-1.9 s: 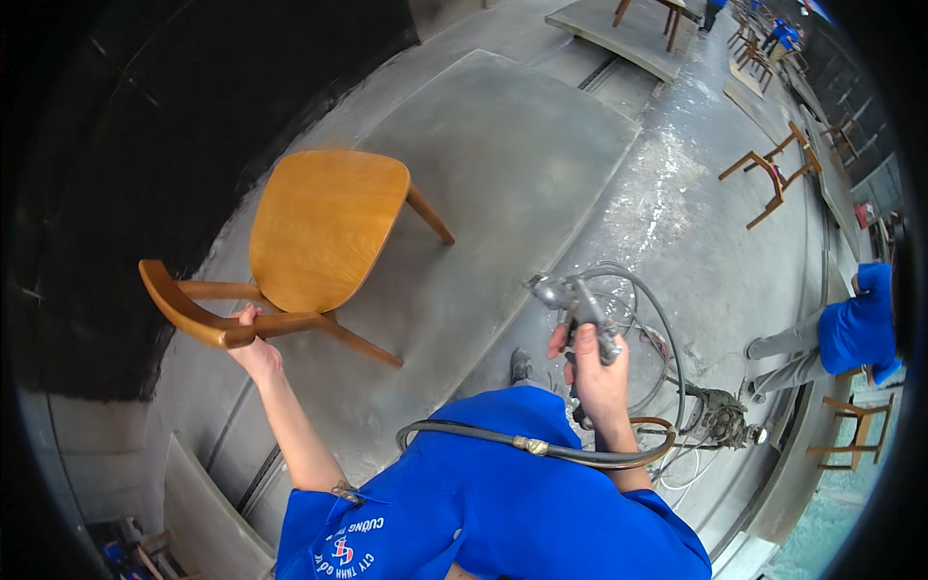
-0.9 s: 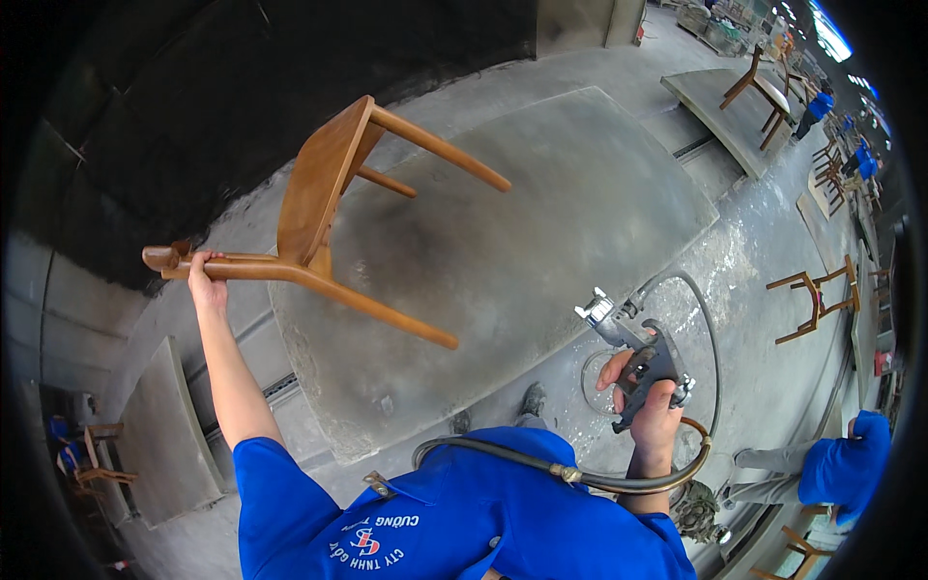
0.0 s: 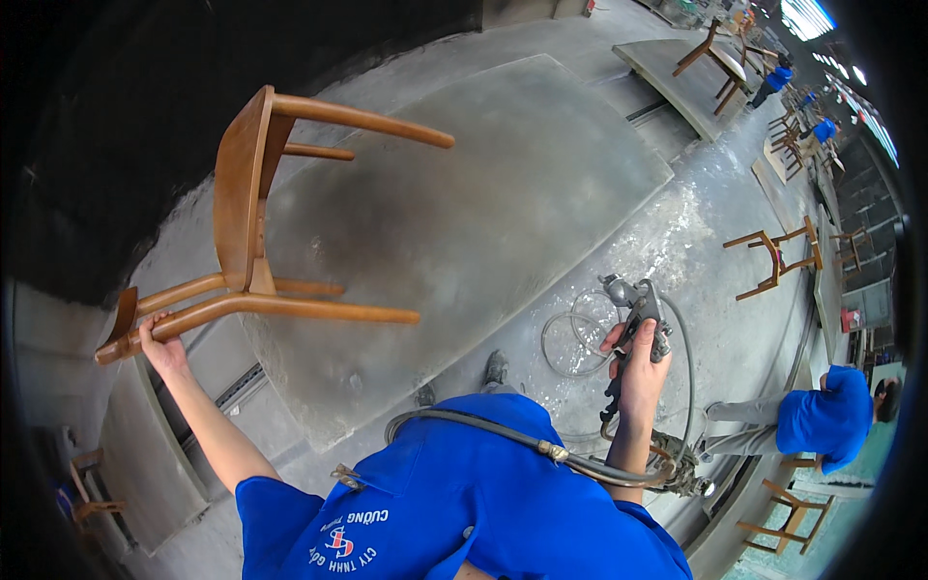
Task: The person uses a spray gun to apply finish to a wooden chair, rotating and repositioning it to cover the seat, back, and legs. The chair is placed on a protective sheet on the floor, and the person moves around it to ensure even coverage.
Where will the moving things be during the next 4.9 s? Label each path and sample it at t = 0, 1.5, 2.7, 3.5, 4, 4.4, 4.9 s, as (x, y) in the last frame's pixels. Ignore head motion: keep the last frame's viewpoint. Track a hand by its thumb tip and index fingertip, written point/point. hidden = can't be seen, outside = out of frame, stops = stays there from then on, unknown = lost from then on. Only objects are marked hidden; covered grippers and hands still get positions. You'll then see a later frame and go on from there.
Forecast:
honey-brown wooden chair: (244, 225) (337, 163) (387, 142) (249, 244) (258, 231) (258, 231) (266, 221)
metal spray gun: (642, 312) (633, 415) (656, 465) (638, 361) (647, 343) (650, 331) (592, 368)
grey spray hose: (552, 452) (570, 496) (551, 529) (555, 479) (559, 463) (559, 458) (535, 480)
left hand: (149, 318)/(151, 317) (411, 155)/(398, 138) (318, 141)/(311, 141) (163, 242)/(158, 248) (196, 256)/(190, 267) (204, 260)/(198, 269) (218, 241)/(206, 249)
right hand: (651, 316)/(622, 324) (663, 427)/(619, 426) (672, 488)/(637, 466) (689, 413)/(621, 343) (692, 394)/(628, 317) (705, 370)/(618, 346) (661, 416)/(576, 335)

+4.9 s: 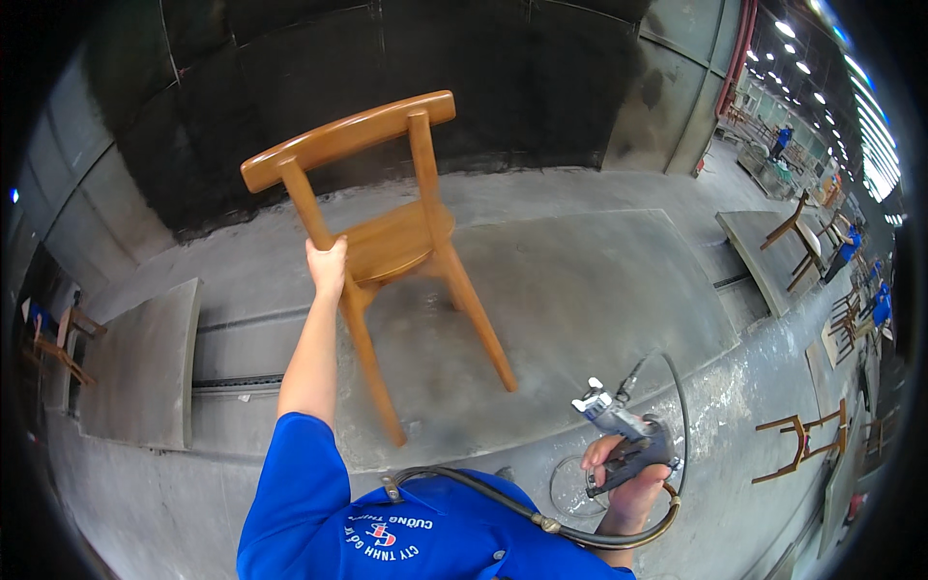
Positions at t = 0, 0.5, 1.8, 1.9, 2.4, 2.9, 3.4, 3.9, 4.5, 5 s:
honey-brown wooden chair: (389, 246) (385, 242) (397, 245) (396, 244) (401, 230) (412, 232) (430, 244) (509, 337) (541, 297) (541, 297)
metal spray gun: (628, 435) (519, 461) (529, 508) (531, 511) (512, 503) (492, 501) (532, 542) (546, 540) outside outside
grey spray hose: (547, 523) (441, 535) (411, 555) (406, 555) (414, 561) (401, 560) outside (450, 569) outside outside
left hand: (342, 237)/(327, 238) (367, 249)/(347, 243) (421, 369)/(411, 365) (422, 368)/(411, 365) (428, 377)/(420, 372) (434, 380)/(425, 376) (445, 386)/(433, 384) (497, 414)/(486, 399) (453, 438)/(448, 441) (472, 549)/(469, 566)
right hand: (675, 479)/(620, 412) (527, 538)/(528, 444) (550, 577)/(534, 486) outside/(531, 489) (506, 537)/(513, 498) (459, 521)/(509, 494) (520, 541)/(521, 537) (540, 540)/(527, 540) outside outside

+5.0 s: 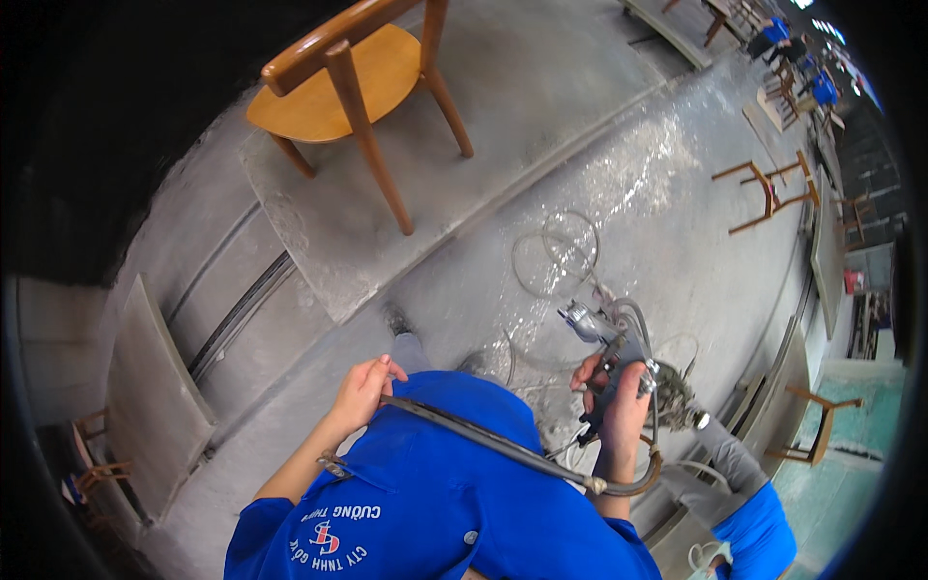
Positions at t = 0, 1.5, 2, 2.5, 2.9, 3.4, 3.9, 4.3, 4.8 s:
metal spray gun: (613, 352) hidden hidden outside outside outside outside outside outside
grey spray hose: (558, 471) (634, 61) outside outside outside outside outside outside outside
left hand: (385, 355)/(402, 380) (431, 124)/(457, 181) (481, 82)/(504, 90) (384, 106)/(412, 93) (348, 115)/(383, 112) (340, 123)/(380, 117) (338, 133)/(380, 129) (306, 135)/(353, 127) (293, 137)/(341, 126)

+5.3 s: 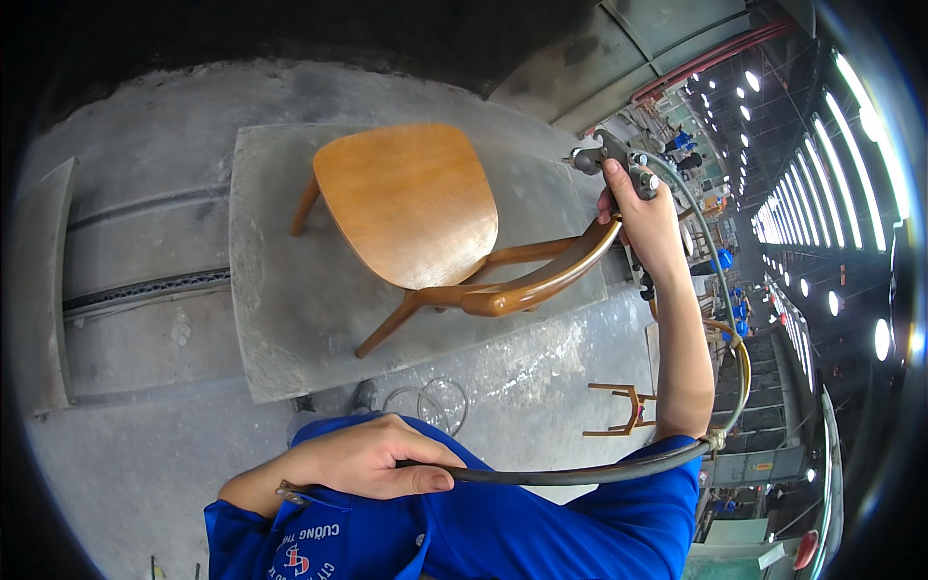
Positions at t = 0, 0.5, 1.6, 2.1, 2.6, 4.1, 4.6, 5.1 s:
honey-brown wooden chair: (420, 220) (420, 220) (420, 220) (420, 220) (420, 220) (420, 220) (420, 220) (478, 215)
metal spray gun: (612, 162) (592, 170) (633, 201) (620, 202) (660, 211) (640, 461) (651, 407) (606, 444)
grey spray hose: (609, 473) (608, 489) (598, 547) (595, 564) (600, 552) (632, 524) (643, 483) (587, 522)
left hand: (451, 489)/(466, 472) (444, 499)/(461, 480) (418, 532)/(440, 515) (388, 537)/(420, 523) (421, 548)/(442, 531) (404, 364)/(413, 372) (330, 255)/(342, 261) (378, 173)/(384, 188)
right hand: (605, 163)/(605, 188) (604, 171)/(591, 208) (625, 203)/(639, 242) (615, 202)/(626, 241) (695, 211)/(650, 242) (649, 469)/(628, 459) (661, 416)/(637, 405) (603, 445)/(594, 447)

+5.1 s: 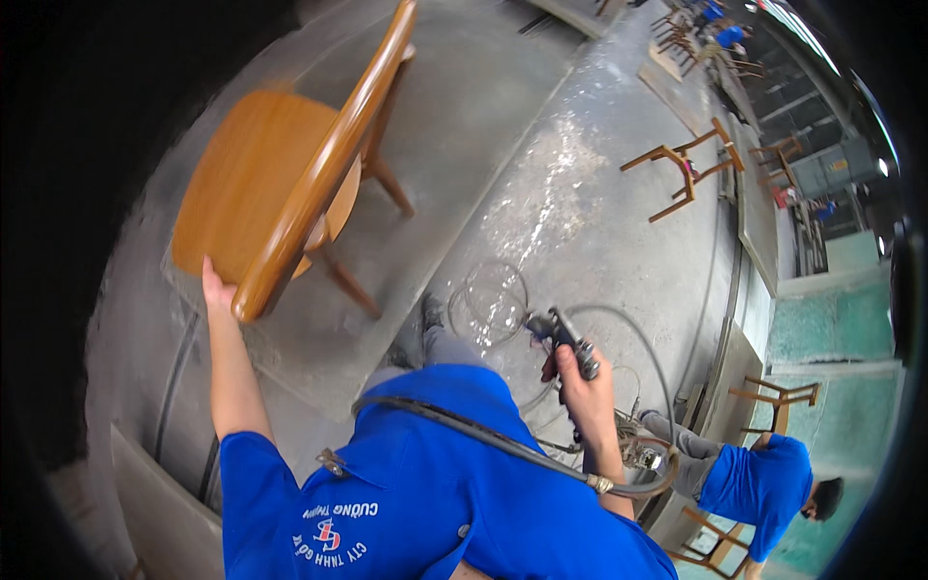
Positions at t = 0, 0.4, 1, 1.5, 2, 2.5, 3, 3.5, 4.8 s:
honey-brown wooden chair: (283, 196) (282, 232) (321, 166) (336, 146) (321, 119) (329, 105) (340, 104) (324, 106) (311, 107)
metal spray gun: (566, 341) (576, 251) (585, 221) (622, 199) (649, 167) (594, 176) (600, 203) (617, 212) (490, 160)
grey spray hose: (566, 471) (593, 392) (641, 298) (634, 299) (640, 279) (617, 291) (615, 319) (617, 323) (539, 292)
left hand: (208, 253)/(230, 245) (226, 327)/(237, 308) (364, 231)/(379, 231) (348, 244)/(348, 203) (321, 190)/(311, 163) (324, 164)/(309, 149) (325, 150)/(307, 140) (296, 179)/(238, 206) (359, 228)/(345, 229)
right hand: (556, 350)/(552, 351) (576, 253)/(566, 271) (597, 220)/(578, 238) (639, 212)/(607, 196) (678, 197)/(627, 171) (599, 188)/(586, 174) (601, 205)/(586, 208) (626, 214)/(606, 225) (493, 160)/(482, 175)

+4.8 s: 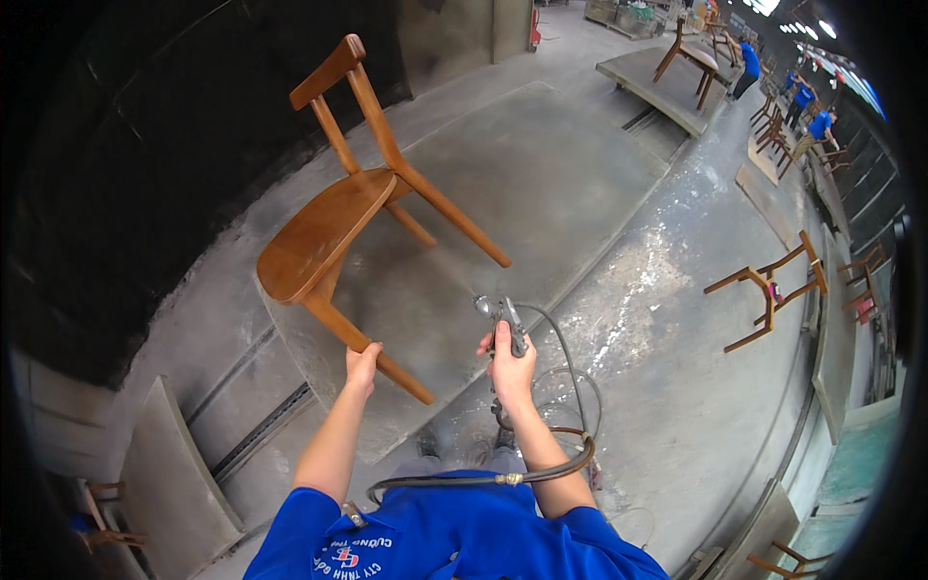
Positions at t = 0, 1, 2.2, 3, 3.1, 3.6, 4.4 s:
honey-brown wooden chair: (341, 217) (349, 215) (366, 240) (387, 265) stops
metal spray gun: (503, 319) (510, 337) (535, 347) (583, 369) (583, 370) (638, 384) (578, 419)
grey spray hose: (510, 478) (526, 464) (585, 444) (619, 463) (618, 465) (593, 507) (510, 553)
left hand: (379, 344)/(369, 340) (371, 343)/(362, 341) (396, 363)/(385, 370) (370, 522)/(369, 522) (370, 522)/(369, 521) (300, 368)/(314, 367) (356, 324)/(377, 321)
right hand: (503, 322)/(493, 334) (508, 335)/(501, 345) (538, 341)/(535, 363) (585, 361)/(580, 389) (585, 364)/(581, 392) (646, 414)/(633, 388) (579, 435)/(577, 421)

